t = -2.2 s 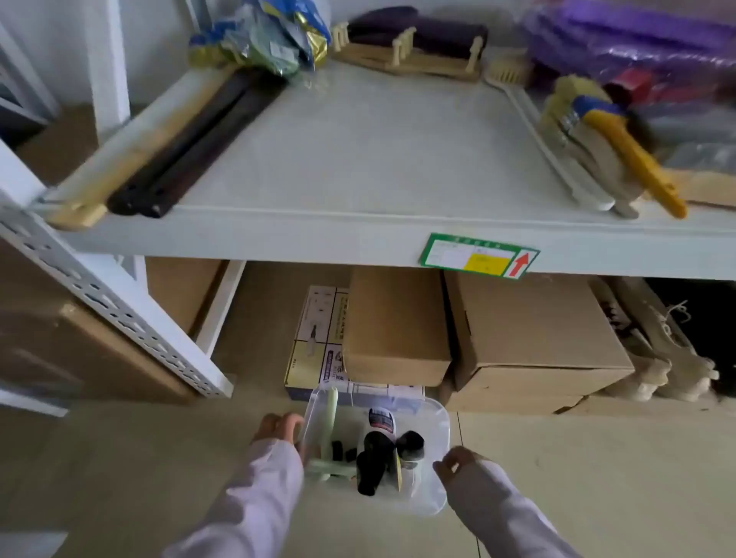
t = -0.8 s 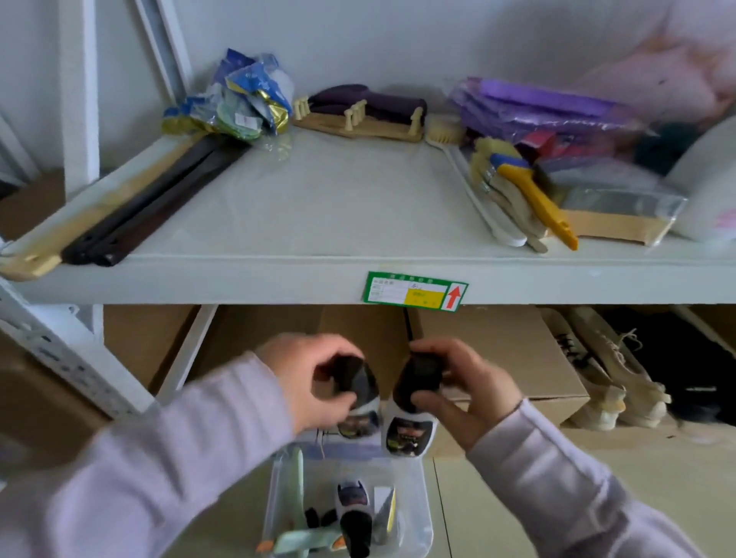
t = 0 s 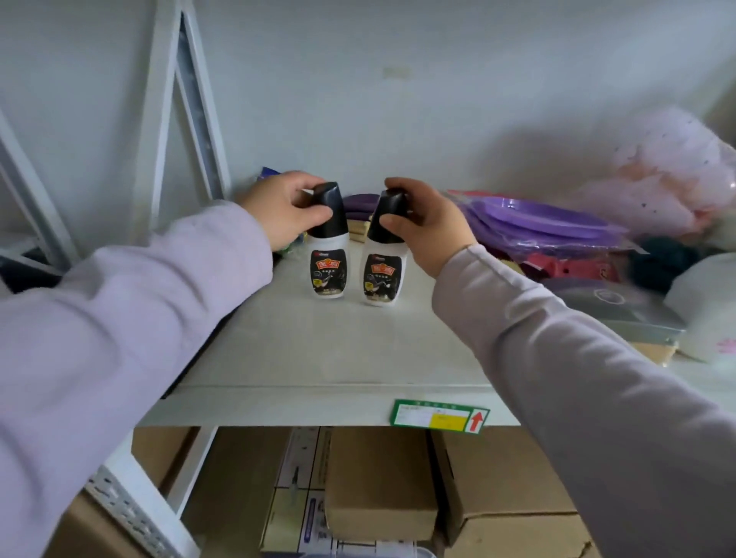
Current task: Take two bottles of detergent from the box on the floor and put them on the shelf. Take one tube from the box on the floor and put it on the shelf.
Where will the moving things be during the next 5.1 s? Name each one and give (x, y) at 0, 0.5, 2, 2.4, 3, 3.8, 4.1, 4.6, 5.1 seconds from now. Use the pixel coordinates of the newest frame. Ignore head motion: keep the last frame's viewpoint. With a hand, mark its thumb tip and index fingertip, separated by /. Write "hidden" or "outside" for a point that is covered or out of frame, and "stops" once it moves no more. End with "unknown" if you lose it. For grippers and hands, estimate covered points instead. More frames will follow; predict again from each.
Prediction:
white detergent bottle with black cap: (385, 247) (366, 241) stops
white detergent bottle with black cap: hidden hidden outside outside (382, 444) (398, 252) stops
black and gold tube: hidden hidden outside outside (461, 483) (453, 256) (448, 257) stops
left hand: (334, 213)/(337, 190) (316, 208)/(317, 174) outside outside (364, 436)/(404, 397) (395, 208)/(424, 199) (400, 197)/(422, 189) (401, 344)/(419, 347) (342, 550)/(361, 554)
right hand: (383, 222)/(384, 184) (382, 240)/(375, 194) outside outside (472, 410)/(451, 396) (464, 218)/(453, 202) (471, 228)/(456, 194) (454, 326)/(439, 314) outside

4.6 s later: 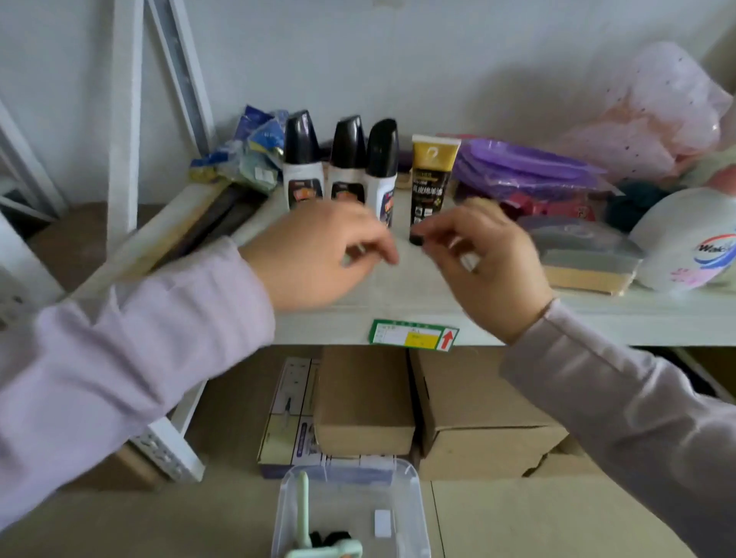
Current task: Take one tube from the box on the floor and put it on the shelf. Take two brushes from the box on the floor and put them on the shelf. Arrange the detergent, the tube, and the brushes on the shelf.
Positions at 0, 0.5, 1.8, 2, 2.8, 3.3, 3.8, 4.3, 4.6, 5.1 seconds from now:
white detergent bottle with black cap: (302, 168) (302, 168) (302, 168) (302, 168) (302, 168) (302, 168) (302, 168) (304, 161) (302, 156) (283, 134)
white detergent bottle with black cap: (347, 170) (347, 170) (347, 170) (347, 170) (347, 170) (347, 170) (347, 170) (349, 164) (348, 161) (333, 146)
light green brush with black bristles: (304, 514) (304, 514) (310, 476) (306, 449) (291, 205) (332, 267) (335, 277) stops
light green brush with orange loop: (327, 551) (327, 551) (360, 498) (369, 452) (408, 214) (379, 276) (383, 283) stops
left hand: (379, 249)/(396, 253) (329, 438)/(346, 442) (296, 456)/(307, 444) (314, 428)/(318, 416) (299, 215)/(320, 201) (311, 348)/(347, 297) (259, 233)/(320, 206) (312, 105)/(318, 67) (312, 118)/(316, 88) (295, 109)/(296, 82)
right hand: (430, 235)/(416, 223) (365, 448)/(352, 454) (356, 479)/(347, 469) (365, 434)/(356, 423) (420, 199)/(421, 182) (375, 327)/(360, 298) (458, 239)/(408, 217) (340, 97)/(326, 73) (339, 114)/(323, 99) (330, 109)/(318, 94)

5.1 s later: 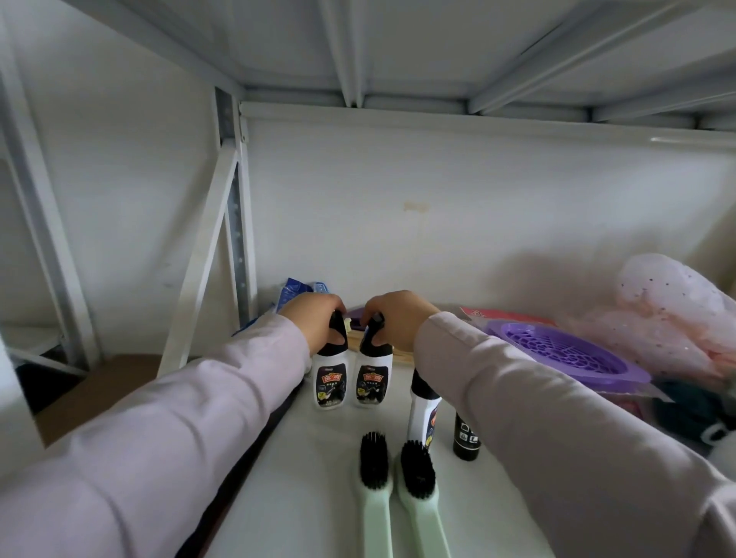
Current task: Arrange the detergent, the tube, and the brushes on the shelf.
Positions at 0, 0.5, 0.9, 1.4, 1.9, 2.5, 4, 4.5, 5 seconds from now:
white detergent bottle with black cap: (331, 362) (324, 359) (325, 367) (333, 380) (333, 380) (333, 380) (326, 372) (332, 418) (332, 418)
white detergent bottle with black cap: (424, 405) (424, 405) (427, 396) (427, 372) stops
black and gold tube: (467, 434) (467, 434) (467, 434) (467, 434) (467, 434) (478, 412) (480, 411) (485, 420) (485, 420)
left hand: (342, 333)/(343, 305) (334, 333)/(336, 301) (352, 323)/(356, 294) (372, 335)/(387, 304) (374, 337)/(387, 306) (345, 320)/(355, 296) (320, 340)/(325, 308) (373, 353)/(378, 331) (411, 516)/(405, 478)
right hand: (375, 336)/(363, 317) (375, 340)/(355, 304) (437, 367)/(415, 344) (425, 345)/(422, 321) (411, 343)/(417, 318) (453, 360)/(456, 331) (483, 389)/(472, 348) (449, 393)/(451, 352) (418, 515)/(419, 477)

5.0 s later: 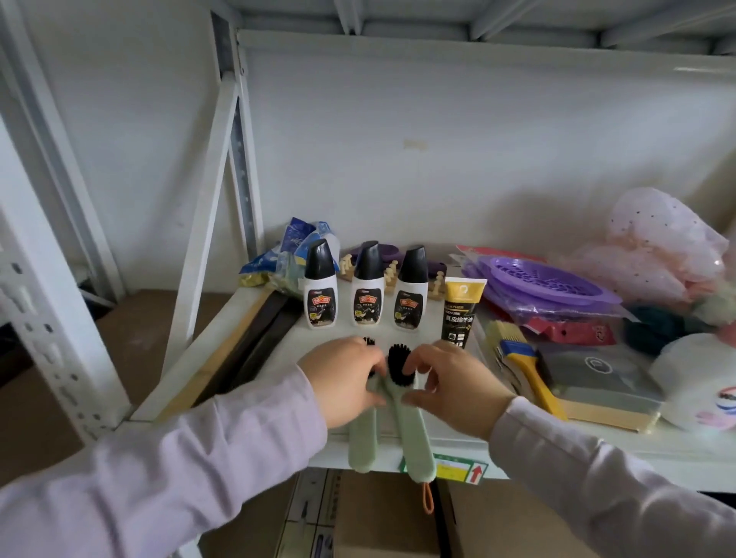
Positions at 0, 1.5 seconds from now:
light green brush with black bristles: (365, 412) (343, 370)
light green brush with orange loop: (411, 414) (385, 372)
left hand: (391, 391)/(388, 366) (360, 382)/(334, 360)
right hand: (397, 392)/(400, 366) (371, 377)/(388, 352)

